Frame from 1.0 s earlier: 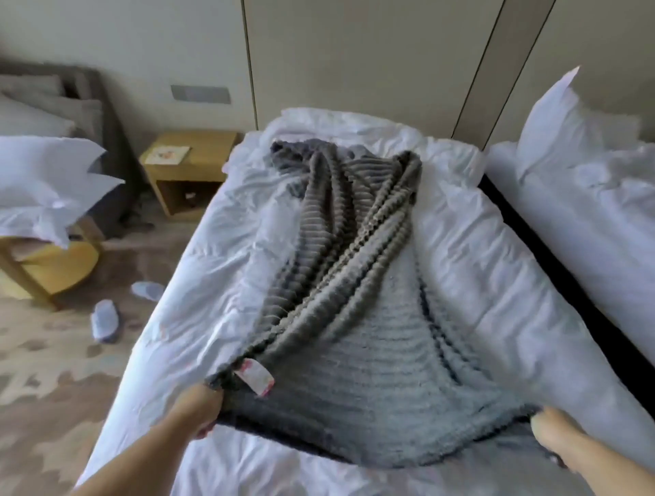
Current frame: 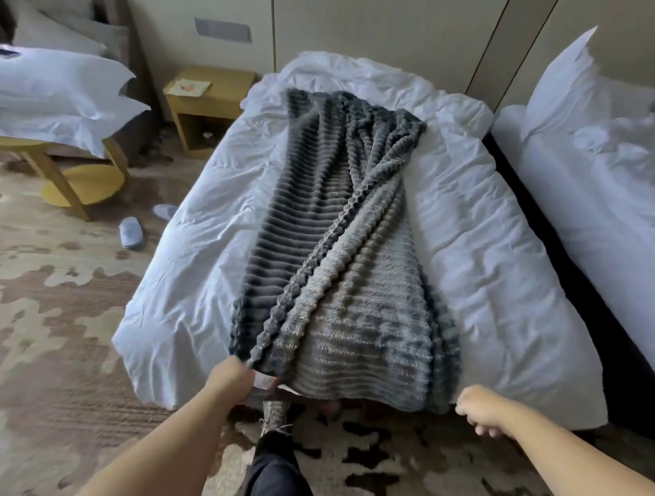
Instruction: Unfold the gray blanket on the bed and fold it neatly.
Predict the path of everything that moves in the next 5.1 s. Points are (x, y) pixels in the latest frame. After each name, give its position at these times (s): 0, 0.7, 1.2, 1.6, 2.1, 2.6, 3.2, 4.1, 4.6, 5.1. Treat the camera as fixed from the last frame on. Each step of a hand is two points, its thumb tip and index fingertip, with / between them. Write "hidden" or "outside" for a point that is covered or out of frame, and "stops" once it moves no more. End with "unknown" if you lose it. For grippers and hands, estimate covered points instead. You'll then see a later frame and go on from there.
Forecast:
gray ribbed blanket: (343, 256) (334, 223) (329, 207) (337, 217) (347, 201) (358, 188) (363, 186) (372, 175) (360, 204) (350, 228)
left hand: (242, 375)/(244, 382) (302, 274)/(294, 280) (241, 276)/(240, 283) (282, 248)/(268, 251) (237, 205)/(241, 223) (289, 172)/(287, 191) (235, 195)/(233, 206) (278, 145)/(288, 144) unknown
right hand: (466, 411)/(466, 415) (318, 260)/(331, 260) (268, 238)/(273, 244) (414, 247)/(415, 255) (438, 229)/(438, 240) (434, 222)/(437, 220) (500, 216)/(493, 225) (455, 165)/(466, 171) unknown

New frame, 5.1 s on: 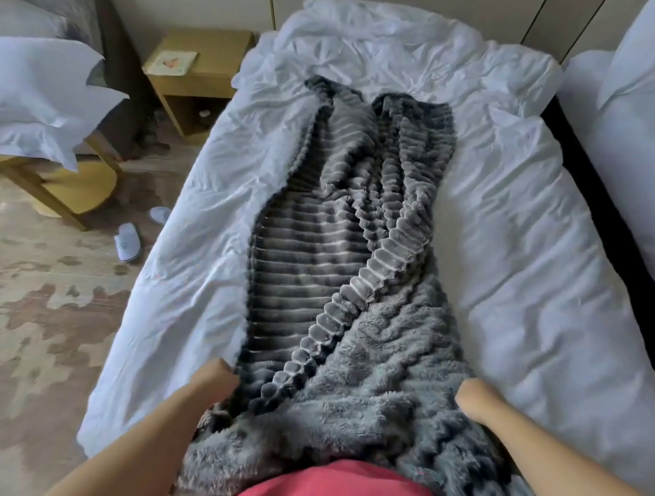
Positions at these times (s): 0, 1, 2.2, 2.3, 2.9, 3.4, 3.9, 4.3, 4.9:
gray ribbed blanket: (353, 312) (329, 242) (374, 202) (386, 162) (364, 295) (349, 314) (350, 289) (345, 272) (336, 239)
left hand: (232, 380)/(231, 384) (313, 299)/(308, 299) (251, 130)/(257, 144) (219, 23)/(233, 41) (248, 307)/(248, 312) (246, 369)/(234, 353) (310, 302)/(301, 293) (328, 278)/(319, 265) (248, 284)/(247, 278)
right hand: (470, 394)/(470, 398) (318, 211)/(326, 212) (476, 147)/(478, 159) (557, 17)/(565, 33) (474, 365)/(474, 366) (454, 377)/(455, 384) (370, 262)/(366, 264) (355, 232)/(359, 232) (293, 224)/(292, 218)

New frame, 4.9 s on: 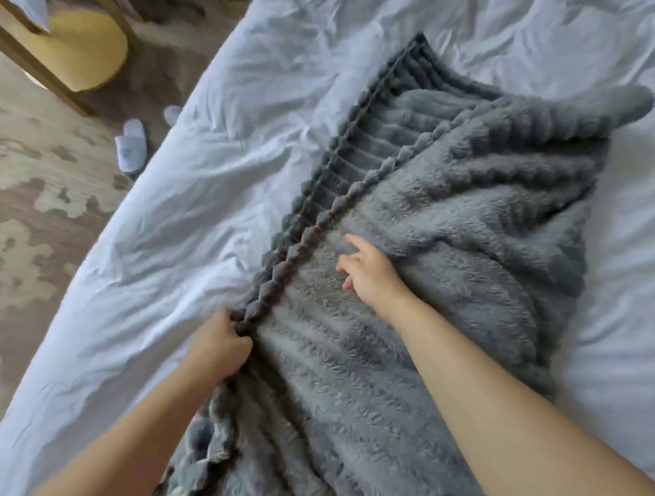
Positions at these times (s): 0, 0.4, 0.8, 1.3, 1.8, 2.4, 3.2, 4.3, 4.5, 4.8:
gray ribbed blanket: (409, 297) (411, 313) (424, 381) (410, 386) (413, 422) outside hidden hidden hidden hidden
left hand: (241, 342)/(243, 322) (348, 223)/(333, 200) (363, 391)/(353, 389) (369, 236)/(357, 242) (374, 343)/(372, 344) (395, 405)/(379, 412) unknown
right hand: (343, 256)/(344, 236) (427, 245)/(440, 215) (498, 223)/(503, 225) (433, 380)/(432, 378) (474, 272)/(529, 270) outside unknown

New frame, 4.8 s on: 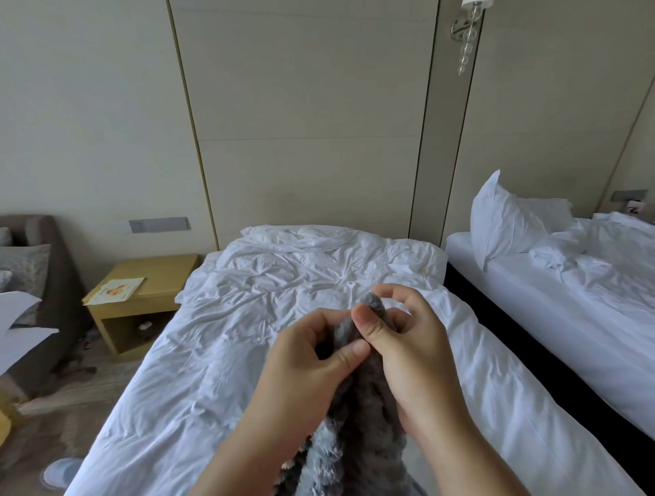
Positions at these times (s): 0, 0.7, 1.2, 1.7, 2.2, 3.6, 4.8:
gray ribbed blanket: (358, 430) (267, 317) (288, 231) (214, 226) (278, 221) (316, 340) outside
left hand: (375, 342)/(370, 323) (184, 139)/(180, 114) (267, 70)/(279, 26) outside (27, 6)/outside (218, 188)/(199, 198) outside
right hand: (347, 310)/(363, 293) (315, 290)/(321, 289) (268, 39)/(276, 44) (310, 283)/(315, 281) (446, 125)/(461, 122) (426, 174)/(431, 179) outside

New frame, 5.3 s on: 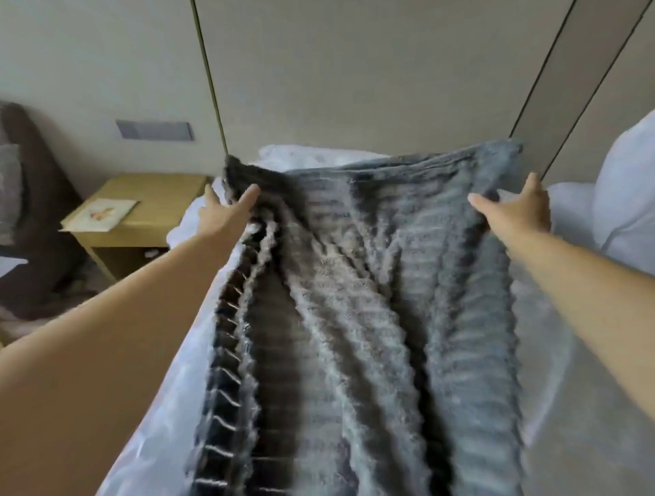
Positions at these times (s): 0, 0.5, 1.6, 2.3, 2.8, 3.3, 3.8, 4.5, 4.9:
gray ribbed blanket: (363, 348) (358, 414) outside outside outside outside outside outside outside
left hand: (255, 184)/(209, 187) (262, 460)/(251, 486) (193, 445)/(185, 430) outside outside outside outside outside outside
right hand: (471, 190)/(530, 174) (450, 480)/outside (516, 435)/(507, 433) outside outside outside outside outside outside

